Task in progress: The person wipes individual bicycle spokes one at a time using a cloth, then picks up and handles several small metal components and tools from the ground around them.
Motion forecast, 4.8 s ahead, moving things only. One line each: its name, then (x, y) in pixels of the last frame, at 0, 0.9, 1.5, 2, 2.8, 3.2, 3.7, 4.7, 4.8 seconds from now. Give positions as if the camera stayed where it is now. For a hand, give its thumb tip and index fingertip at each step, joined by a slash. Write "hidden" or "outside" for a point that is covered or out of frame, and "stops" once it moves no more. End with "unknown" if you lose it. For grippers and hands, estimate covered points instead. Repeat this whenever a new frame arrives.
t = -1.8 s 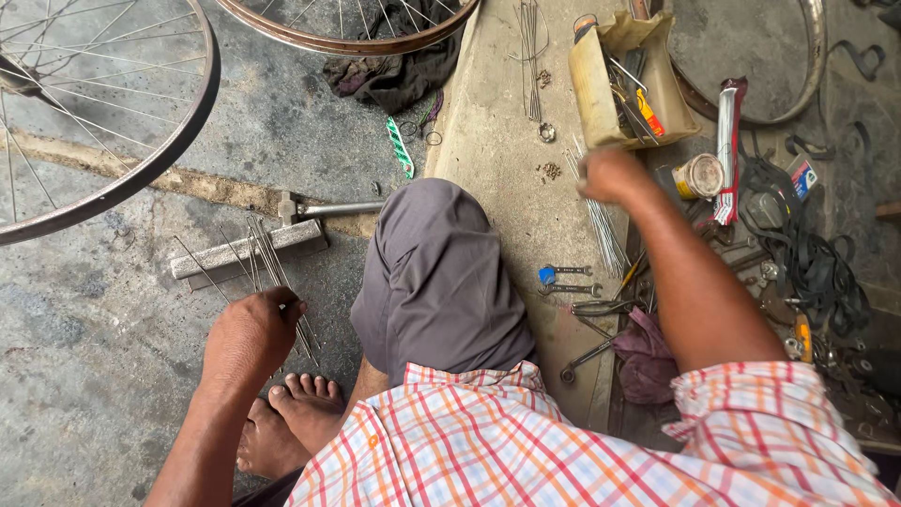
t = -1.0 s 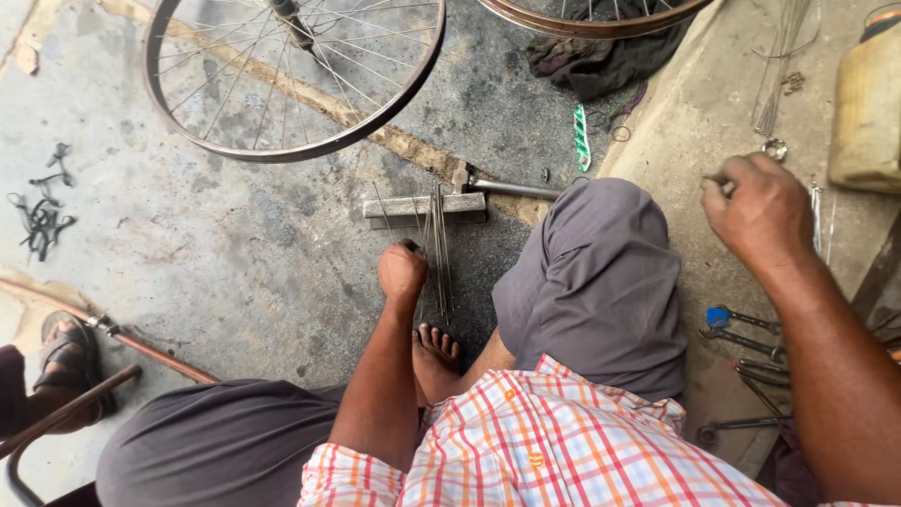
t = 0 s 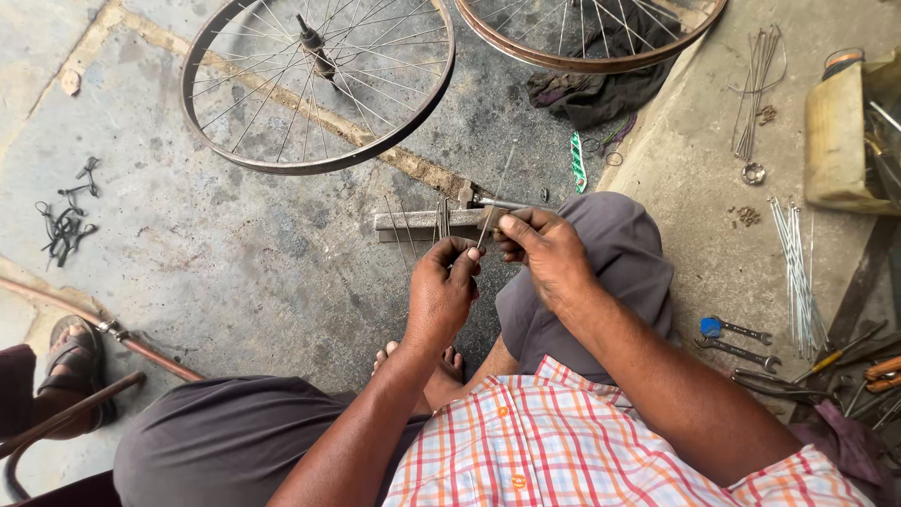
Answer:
small brown abrasive cloth: (504, 223) (580, 149) (503, 228) (553, 186) (580, 143) (573, 129) (490, 298) (476, 334) (481, 316)
thin metal bicycle spoke: (496, 200) (548, 213) (536, 183) (543, 209) (544, 214) (537, 210) (483, 275) (413, 245) (428, 245)
left hand: (478, 251)/(481, 260) (509, 274)/(499, 283) (499, 263)/(501, 280) (502, 276)/(495, 287) (507, 278)/(496, 285) (503, 272)/(495, 285) (435, 215)/(433, 220) (380, 189)/(401, 183) (380, 188)/(400, 185)
right hand: (504, 225)/(498, 228) (577, 170)/(576, 183) (536, 210)/(533, 221) (563, 186)/(559, 198) (583, 166)/(577, 180) (572, 159)/(563, 171) (493, 295)/(505, 298) (475, 324)/(491, 328) (482, 318)/(498, 316)

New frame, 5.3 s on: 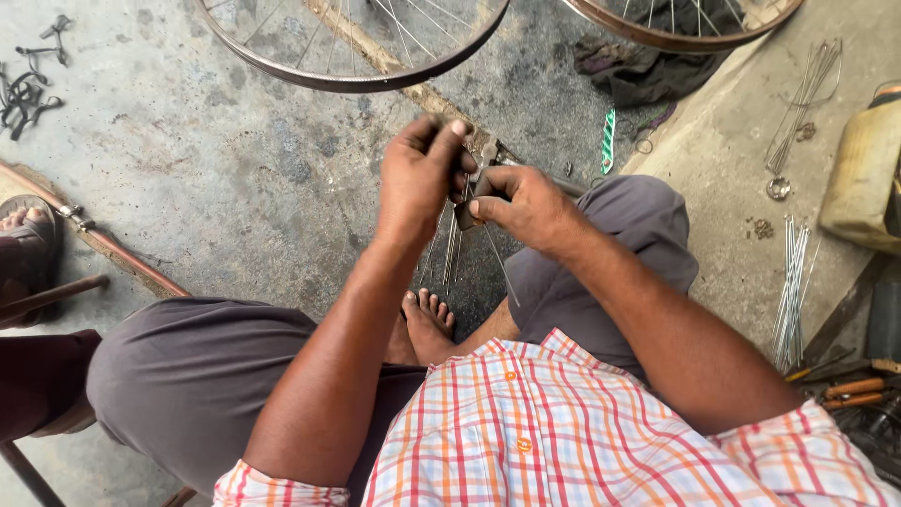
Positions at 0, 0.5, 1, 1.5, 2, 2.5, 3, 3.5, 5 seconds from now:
small brown abrasive cloth: (467, 214) (466, 265) (462, 203) (470, 250) (459, 184) (482, 261) (482, 262) (478, 226) (765, 226)
thin metal bicycle spoke: (487, 232) (412, 174) (471, 203) (426, 161) (460, 157) (436, 141) (455, 181) (471, 191) (813, 281)
left hand: (449, 117)/(455, 126) (389, 91)/(395, 101) (434, 111)/(452, 118) (398, 80)/(420, 78) (443, 111)/(446, 119) (434, 138)/(444, 136) (454, 144)/(452, 149) (467, 148)/(453, 163) (424, 217)/(420, 214)
right hand: (471, 211)/(478, 218) (469, 256)/(486, 247) (468, 212)/(475, 214) (474, 239)/(487, 236) (470, 193)/(478, 192) (483, 252)/(497, 262) (485, 253)/(496, 261) (479, 227)/(487, 238) (755, 222)/(764, 227)

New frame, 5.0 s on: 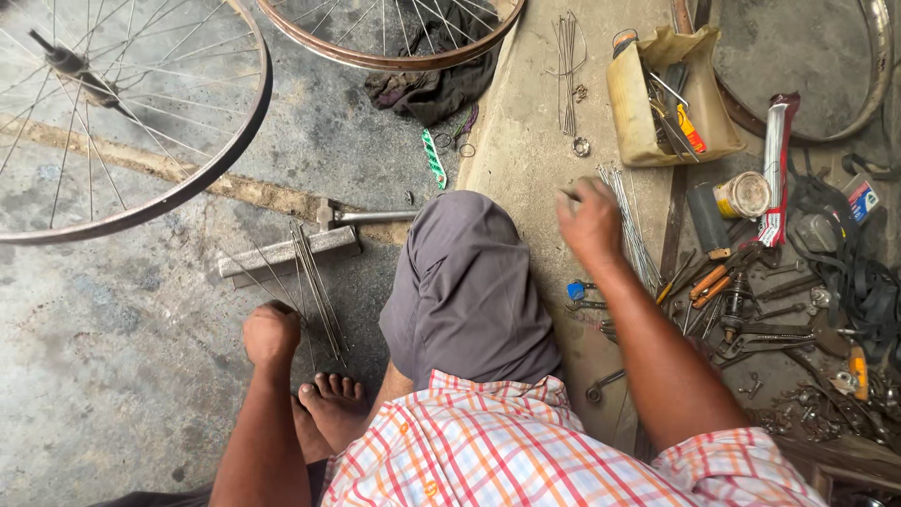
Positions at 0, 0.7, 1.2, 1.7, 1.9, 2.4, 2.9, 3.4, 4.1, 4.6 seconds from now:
small brown abrasive cloth: (569, 196) (343, 258) (340, 247) (336, 271) (328, 286) (359, 272) (389, 179) (411, 138) (419, 143) (412, 157)
thin metal bicycle spoke: (275, 275) (290, 323) (291, 316) (315, 281) (338, 247) (378, 197) (387, 202) (406, 213) (411, 230) (406, 221)
left hand: (293, 313)/(289, 311) (286, 319)/(279, 325) (283, 292)/(286, 281) (313, 317)/(316, 312) (329, 318)/(330, 311) (339, 324)/(346, 320) (355, 333)/(363, 328) (369, 336)/(372, 330) (374, 335)/(378, 328) (373, 334)/(382, 328)
right hand: (560, 196)/(569, 197) (343, 268)/(353, 262) (344, 246)/(347, 244) (350, 271)/(343, 272) (336, 290)/(337, 292) (363, 258)/(369, 257) (396, 177)/(405, 178) (430, 131)/(434, 130) (427, 127)/(426, 137) (425, 151)/(422, 160)

